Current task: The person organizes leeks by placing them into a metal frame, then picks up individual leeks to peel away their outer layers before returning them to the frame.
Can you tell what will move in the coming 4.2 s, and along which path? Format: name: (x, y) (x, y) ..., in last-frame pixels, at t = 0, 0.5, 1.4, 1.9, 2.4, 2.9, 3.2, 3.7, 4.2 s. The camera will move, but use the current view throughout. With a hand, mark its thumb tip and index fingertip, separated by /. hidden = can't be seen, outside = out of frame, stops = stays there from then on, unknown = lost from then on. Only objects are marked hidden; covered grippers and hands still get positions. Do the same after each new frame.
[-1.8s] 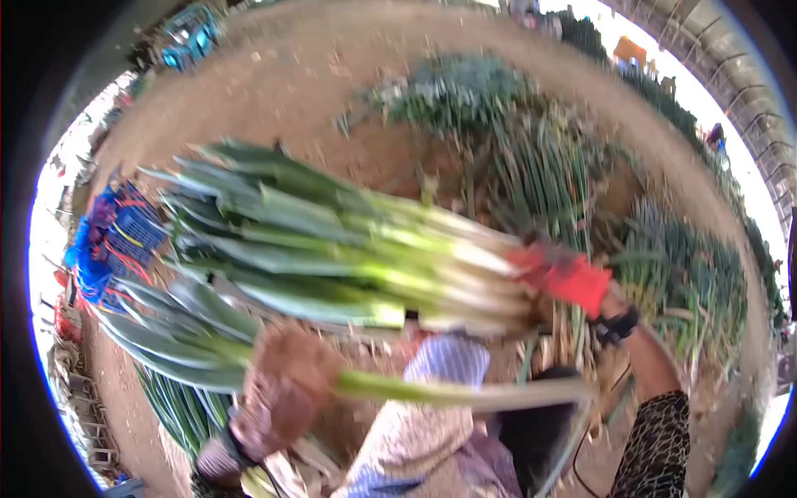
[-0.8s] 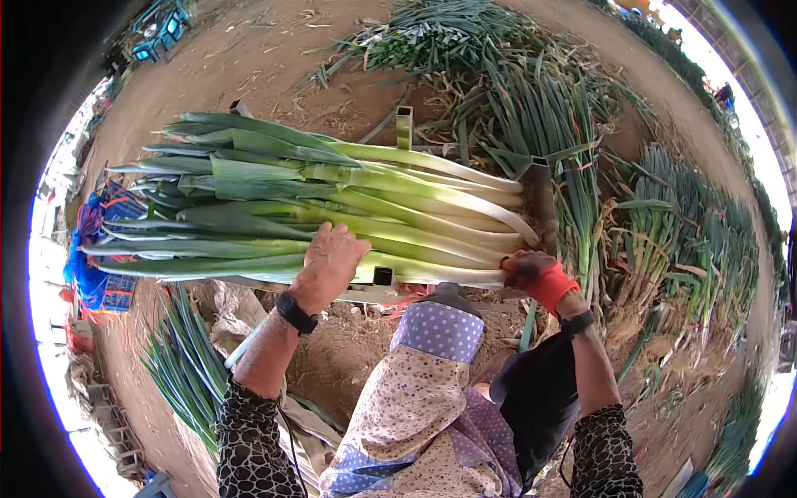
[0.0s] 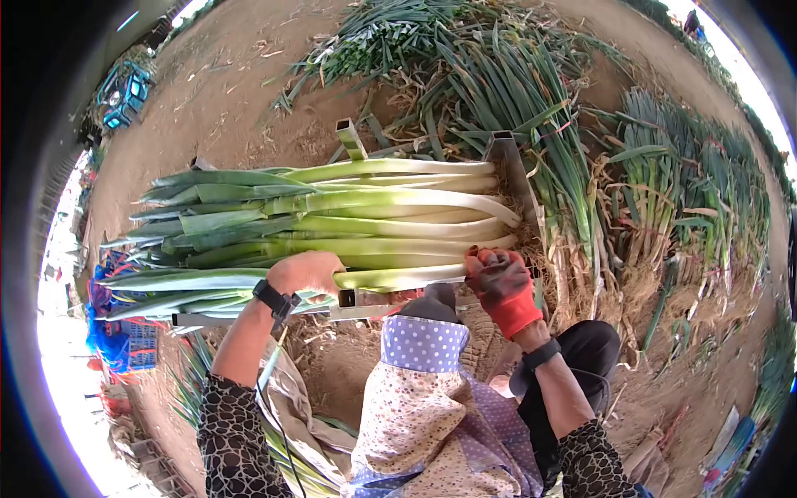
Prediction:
long peeled leek: (318, 281) (316, 280) (325, 283) (303, 288) (303, 293) (301, 286) (304, 286) (288, 280) (290, 276)
left hand: (325, 297)/(334, 289) (333, 288)/(338, 270) (355, 297)/(339, 274) (348, 293)/(338, 276) (347, 296)/(337, 276) (326, 270)/(310, 272) (321, 259)/(314, 264) stops
right hand: (472, 274)/(470, 259) (463, 279)/(469, 262) (466, 283)/(469, 261) (464, 271)/(469, 244) (429, 273)/(433, 245) (433, 267)/(430, 246) (436, 268)/(434, 245) (418, 233)/(415, 211) (365, 246)/(364, 220)

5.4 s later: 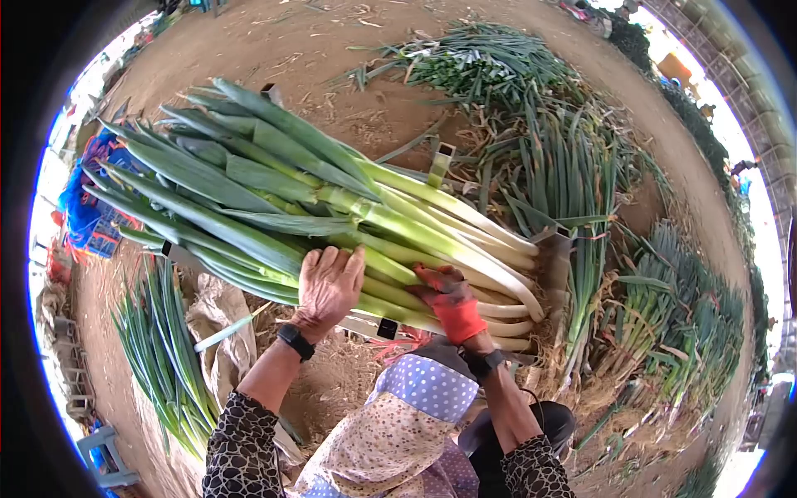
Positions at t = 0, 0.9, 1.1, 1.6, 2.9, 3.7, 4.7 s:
long peeled leek: (321, 276) hidden hidden hidden hidden hidden (334, 289)
thick leek with curved white stem: (349, 204) (324, 257) (315, 270) (319, 271) (315, 243) (312, 243) (348, 225)
left hand: (360, 266)/(360, 247) (356, 271)/(361, 248) (359, 265)/(364, 247) (364, 271)/(365, 247) (243, 238)/(217, 217) (364, 287)/(359, 254) (381, 257)/(372, 228)
right hand: (414, 291)/(414, 273) (408, 293)/(407, 272) (394, 299)/(406, 286) (406, 299)/(411, 294) (416, 300)/(415, 278) (476, 311)/(485, 284) (587, 326)/(592, 303)

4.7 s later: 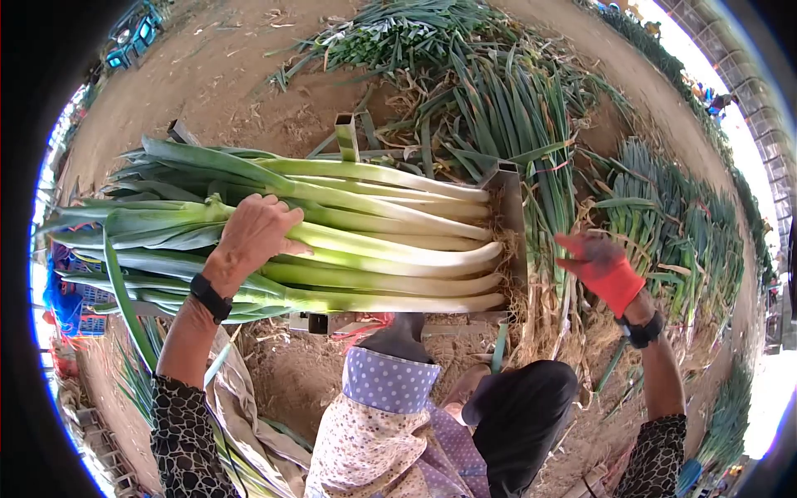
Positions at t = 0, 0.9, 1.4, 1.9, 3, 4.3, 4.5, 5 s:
thick leek with curved white stem: (284, 228) (263, 207) (239, 197) (276, 240) stops
left hand: (302, 251)/(286, 225) (239, 234)/(241, 178) (105, 219)/(112, 194) (298, 205)/(288, 184) (299, 199)/(288, 177) (313, 201)/(296, 175) stops
right hand: (558, 265)/(558, 238) (482, 258)/(476, 243) (481, 260)/(476, 247) (477, 251)/(481, 238) (466, 209)/(470, 199) (467, 225)/(465, 214) (463, 228)/(468, 213) (469, 268)/(474, 251)

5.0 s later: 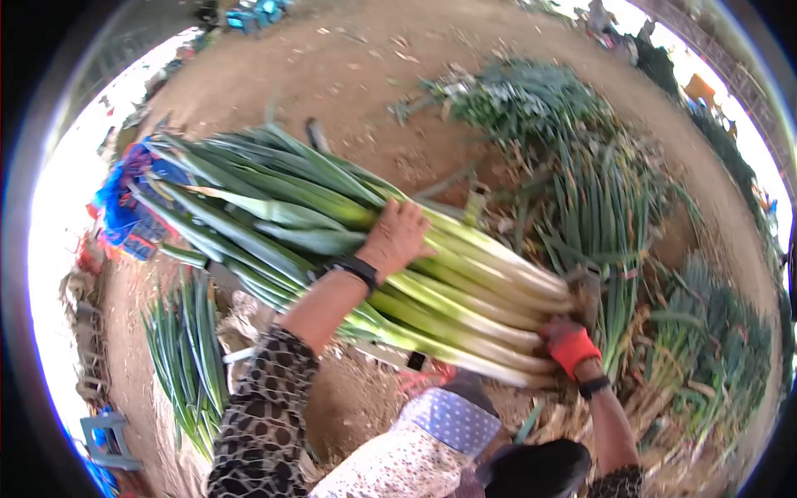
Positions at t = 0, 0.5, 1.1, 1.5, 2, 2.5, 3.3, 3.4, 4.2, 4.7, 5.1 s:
pale leaf piece with withered tip: (268, 209) (268, 209) (268, 209) (268, 209) (268, 209) (268, 209) (225, 215) (229, 222) (425, 156) hidden hidden
left hand: (431, 250)/(418, 220) (430, 254)/(417, 223) (432, 252)/(420, 223) (432, 252)/(429, 212) (433, 249)/(430, 215) (364, 252)/(362, 202) (264, 184)/(245, 203) (262, 174)/(249, 196) (341, 168)/(317, 162) (319, 194)/(300, 201) (228, 128)/(222, 116)
right hand: (537, 349)/(545, 336) (558, 264)/(565, 242) (501, 295)/(516, 267) (511, 290)/(525, 266) stops

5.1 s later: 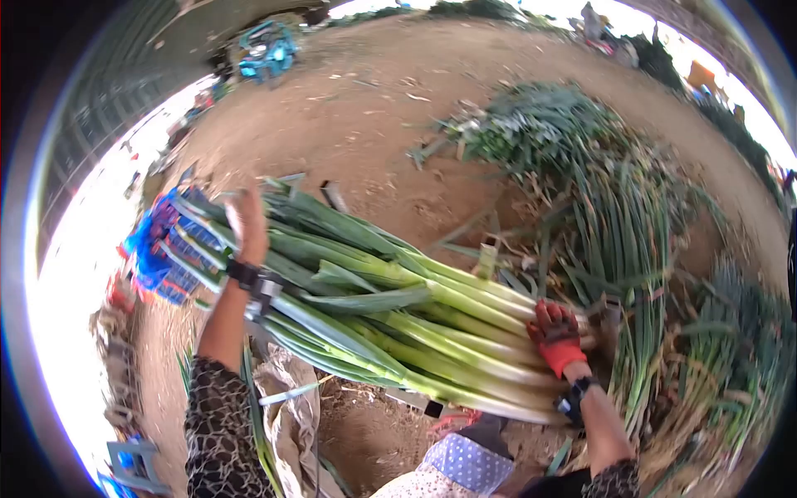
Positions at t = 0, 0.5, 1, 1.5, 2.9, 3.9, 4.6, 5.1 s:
large leek with dry outer skin: hidden hidden hidden hidden (699, 392) hidden hidden outside
left hand: (250, 193)/(242, 181) (447, 335)/(449, 301) (446, 340)/(449, 303) (441, 334)/(448, 299) (656, 415)/(657, 421) outside outside outside
right hand: (530, 328)/(539, 304) (531, 329)/(542, 304) (542, 339)/(553, 316) outside (581, 442)/(586, 439) unknown

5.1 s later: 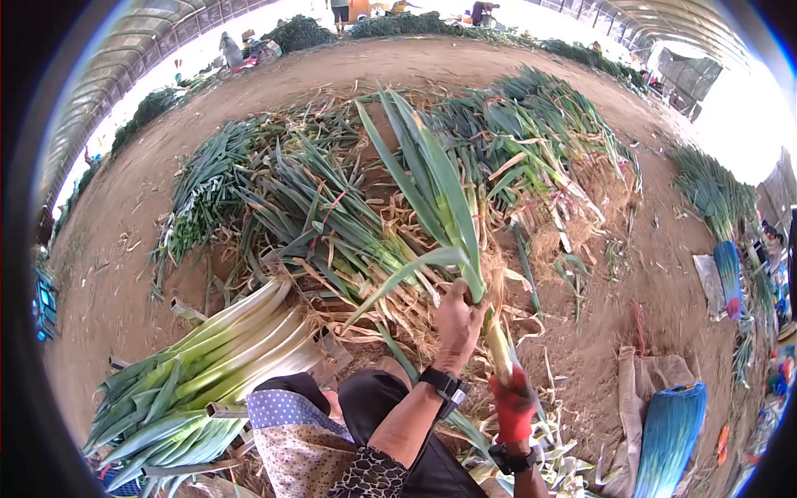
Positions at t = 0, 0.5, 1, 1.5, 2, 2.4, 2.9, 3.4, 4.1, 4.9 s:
large leek with dry outer skin: (476, 284) (501, 291) (431, 299) (400, 290) (411, 287) (392, 284) (446, 297) (401, 285) (395, 292) (382, 291)
outer leek leaf with orange tip: (451, 193) (478, 201) (393, 203) (336, 206) (340, 214) (327, 205) (442, 200) (534, 405) hidden hidden
left hand: (490, 293)/(474, 298) (448, 276)/(459, 294) (419, 261)/(445, 280) (384, 256)/(396, 261) (397, 263)/(406, 262) (383, 257)/(397, 260) (440, 274)/(452, 273) (386, 263)/(415, 276) (409, 265)/(396, 267) (349, 262)/(382, 276)
right hand: (490, 381)/(506, 365) (509, 376)/(520, 361) (491, 357)/(492, 339) (535, 460)/(546, 456) (467, 353)/(458, 349) (572, 472)/(578, 471) (459, 304)/(456, 295) (529, 452)/(537, 460) (499, 395)/(519, 362) outside

